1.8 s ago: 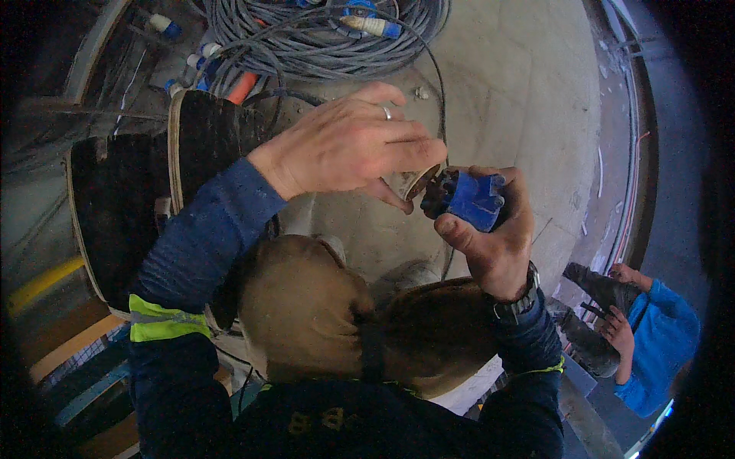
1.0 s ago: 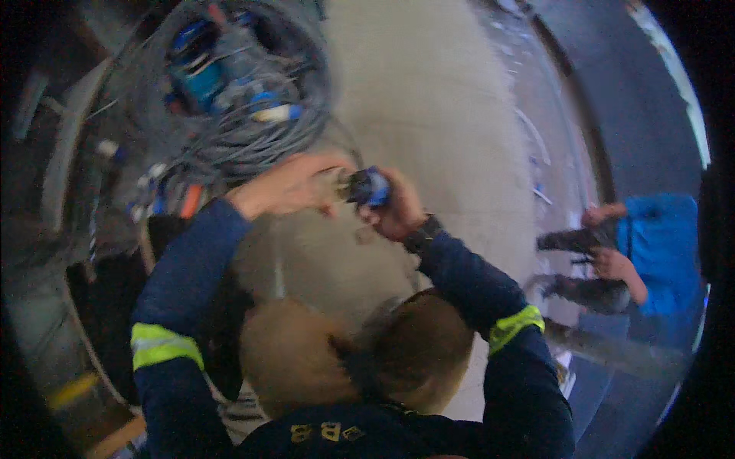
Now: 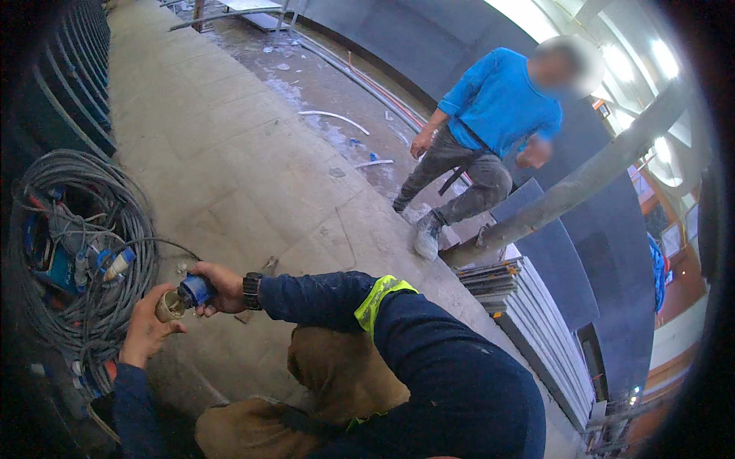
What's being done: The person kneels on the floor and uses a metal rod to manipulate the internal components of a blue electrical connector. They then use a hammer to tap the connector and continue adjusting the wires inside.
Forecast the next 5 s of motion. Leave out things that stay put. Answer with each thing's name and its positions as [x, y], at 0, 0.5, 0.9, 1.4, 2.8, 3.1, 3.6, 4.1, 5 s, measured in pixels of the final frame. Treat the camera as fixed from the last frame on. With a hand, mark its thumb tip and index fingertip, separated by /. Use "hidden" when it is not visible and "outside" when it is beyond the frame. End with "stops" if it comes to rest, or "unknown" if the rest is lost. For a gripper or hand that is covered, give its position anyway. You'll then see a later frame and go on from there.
blue electrical connector: [196, 290] [212, 316] [224, 331] [225, 336] [240, 332] [253, 326] hidden hidden [248, 348]
white connector housing: [170, 305] [188, 326] hidden hidden [200, 327] [215, 325] [219, 330] [207, 330] [211, 338]
dark power cable: hidden hidden [141, 341] [143, 337] [162, 335] [174, 335] [184, 346] [176, 343] [124, 363]
left hand: [190, 331]/[171, 290] [203, 338]/[189, 305] [205, 345]/[200, 316] [195, 327]/[198, 314] [157, 333]/[141, 302] [185, 338]/[181, 328] [193, 351]/[182, 345] [186, 342]/[185, 337] [181, 354]/[179, 344]
right hand: [189, 270]/[185, 289] [200, 312]/[197, 303] [213, 332]/[208, 314] [211, 337]/[228, 329] [223, 335]/[229, 330] [238, 334]/[237, 323] [235, 343]/[214, 322] [224, 332]/[200, 317] [225, 357]/[214, 342]

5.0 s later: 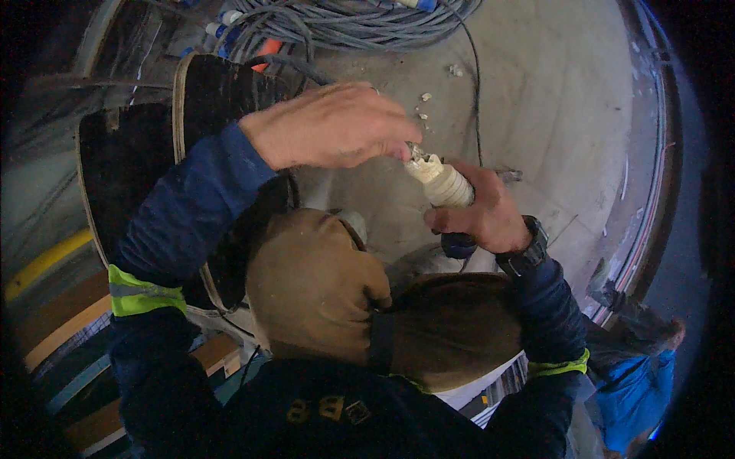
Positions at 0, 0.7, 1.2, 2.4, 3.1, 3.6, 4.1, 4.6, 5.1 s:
blue electrical connector: [458, 242] [459, 242] [459, 242] [481, 152] [500, 161] [505, 149] [496, 142] [465, 155] [452, 165]
white connector housing: [442, 182] [436, 172] [435, 173] [387, 75] [380, 76] [400, 94] [374, 76] [349, 59] [348, 66]
left hand: [399, 154]/[405, 139] [392, 148]/[378, 136] [397, 140]/[399, 135] [382, 52]/[371, 61] [377, 51]/[368, 55] [402, 134]/[421, 81] [419, 126]/[442, 110] [435, 125]/[441, 113] [434, 130]/[444, 116]
right hand: [431, 217]/[435, 184] [447, 190]/[457, 160] [438, 199]/[421, 191] [541, 148]/[474, 119] [499, 206]/[516, 128] [537, 167]/[515, 114] [531, 152]/[510, 114] [467, 154]/[486, 116] [462, 136]/[476, 123]

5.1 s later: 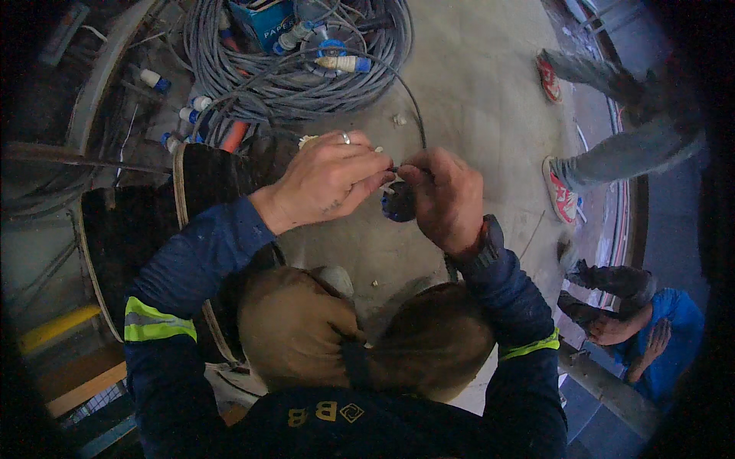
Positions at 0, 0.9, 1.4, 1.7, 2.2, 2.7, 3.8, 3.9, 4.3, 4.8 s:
blue electrical connector: [400, 201] [390, 188] [388, 173] [391, 224] [399, 204] [402, 216] [394, 228] [396, 227] [401, 216] [400, 211]
white connector housing: [309, 143] hidden hidden [321, 151] [324, 130] hidden [338, 178] [340, 180] [345, 170] [343, 164]
dark power cable: hidden hidden hidden [276, 129] [289, 118] [292, 127] hidden hidden hidden hidden
left hand: [380, 178]/[384, 166] [367, 150]/[373, 142] [359, 140]/[364, 125] [375, 201]/[380, 190] [369, 181]/[384, 162] [371, 173]/[376, 159] [363, 169]/[366, 158] stops
right hand: [403, 177]/[411, 164] [388, 153]/[389, 153] [418, 140]/[408, 117] [412, 200]/[385, 161] [411, 175]/[389, 151] [397, 172]/[389, 162] [406, 134]/[383, 172] [406, 138]/[384, 173] [404, 156]/[387, 172] [407, 163]/[388, 172]

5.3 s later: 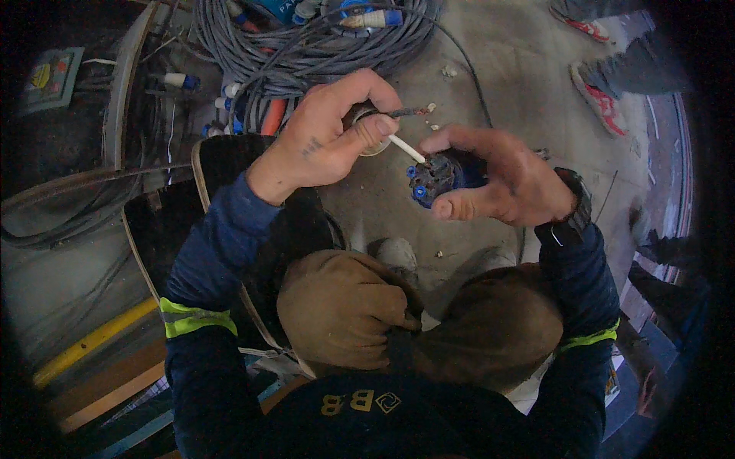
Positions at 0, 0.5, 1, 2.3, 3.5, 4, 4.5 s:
blue electrical connector: [446, 178] [442, 166] [439, 155] [419, 183] [430, 172] [415, 150] [380, 139]
white connector housing: [367, 131] [356, 132] hidden hidden hidden hidden [334, 91]
bent metal rod: [606, 196] [606, 196] [606, 196] hidden [616, 210] [565, 159] [429, 77]
left hand: [395, 130]/[388, 118] [395, 169]/[396, 145] [390, 166]/[387, 145] [416, 152]/[417, 144] [387, 144]/[393, 131] [370, 99]/[372, 87] [320, 92]/[326, 75]
right hand: [436, 213]/[432, 152] [427, 208]/[434, 130] [432, 188]/[436, 127] [510, 85]/[489, 92] [585, 221]/[592, 222] [576, 167]/[569, 156] [423, 108]/[404, 129]

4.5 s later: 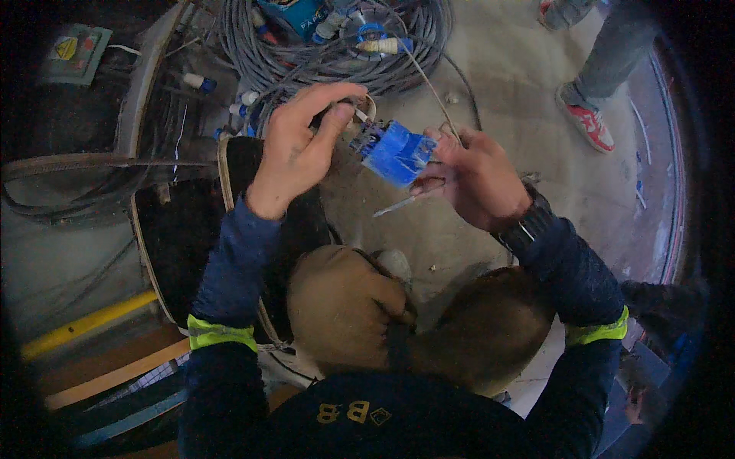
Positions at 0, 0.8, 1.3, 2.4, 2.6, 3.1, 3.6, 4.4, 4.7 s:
blue electrical connector: [394, 153] [376, 203] [366, 204] [368, 199] [367, 200] [374, 213] [375, 224] [381, 202] [363, 187]
white connector housing: [361, 109] [361, 123] [361, 126] [357, 122] [356, 123] [372, 136] [377, 144] [378, 130] [360, 123]
bent metal rod: [440, 106] [562, 203] [510, 230] [507, 216] [507, 215] [504, 214] [504, 229] [517, 139] hidden
dark power cable: hidden [315, 119] [316, 124] [314, 125] [314, 125] [326, 125] [331, 125] [330, 123] [315, 121]
left hand: [350, 108]/[355, 95] [357, 136]/[392, 168] [355, 137]/[384, 167] [341, 135]/[376, 161] [343, 137]/[377, 164] [367, 154]/[390, 183] [373, 167]/[391, 198] [365, 145]/[393, 171] [339, 141]/[368, 159]
right hand: [432, 131]/[413, 147] [604, 251]/[568, 232] [598, 279]/[581, 272] [607, 250]/[584, 260] [612, 242]/[590, 257] [589, 246]/[572, 247] [593, 270]/[570, 242] [593, 110]/[579, 47] unknown

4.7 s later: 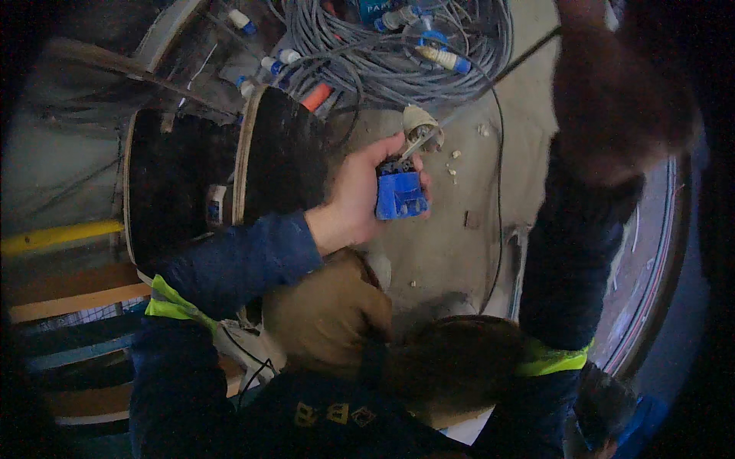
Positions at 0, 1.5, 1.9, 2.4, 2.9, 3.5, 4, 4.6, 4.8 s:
blue electrical connector: [401, 190] [406, 162] [405, 162] [407, 159] [404, 159] [403, 158] [401, 158] [402, 160] [408, 174]
white connector housing: [421, 126] [415, 110] stops
bent metal rod: hidden [513, 65] [511, 58] [502, 62] [508, 59] [500, 56] [502, 57] [517, 76] [558, 102]
dark power cable: [377, 106] [361, 107] [361, 105] [362, 105] [349, 108] [344, 109] stops
left hand: [393, 136]/[416, 165] [373, 108]/[405, 130] [373, 109]/[405, 131] [375, 107]/[404, 124] [366, 105]/[401, 127] [364, 102]/[396, 123] [362, 101]/[402, 127] [360, 102]/[397, 124] [369, 103]/[407, 132]

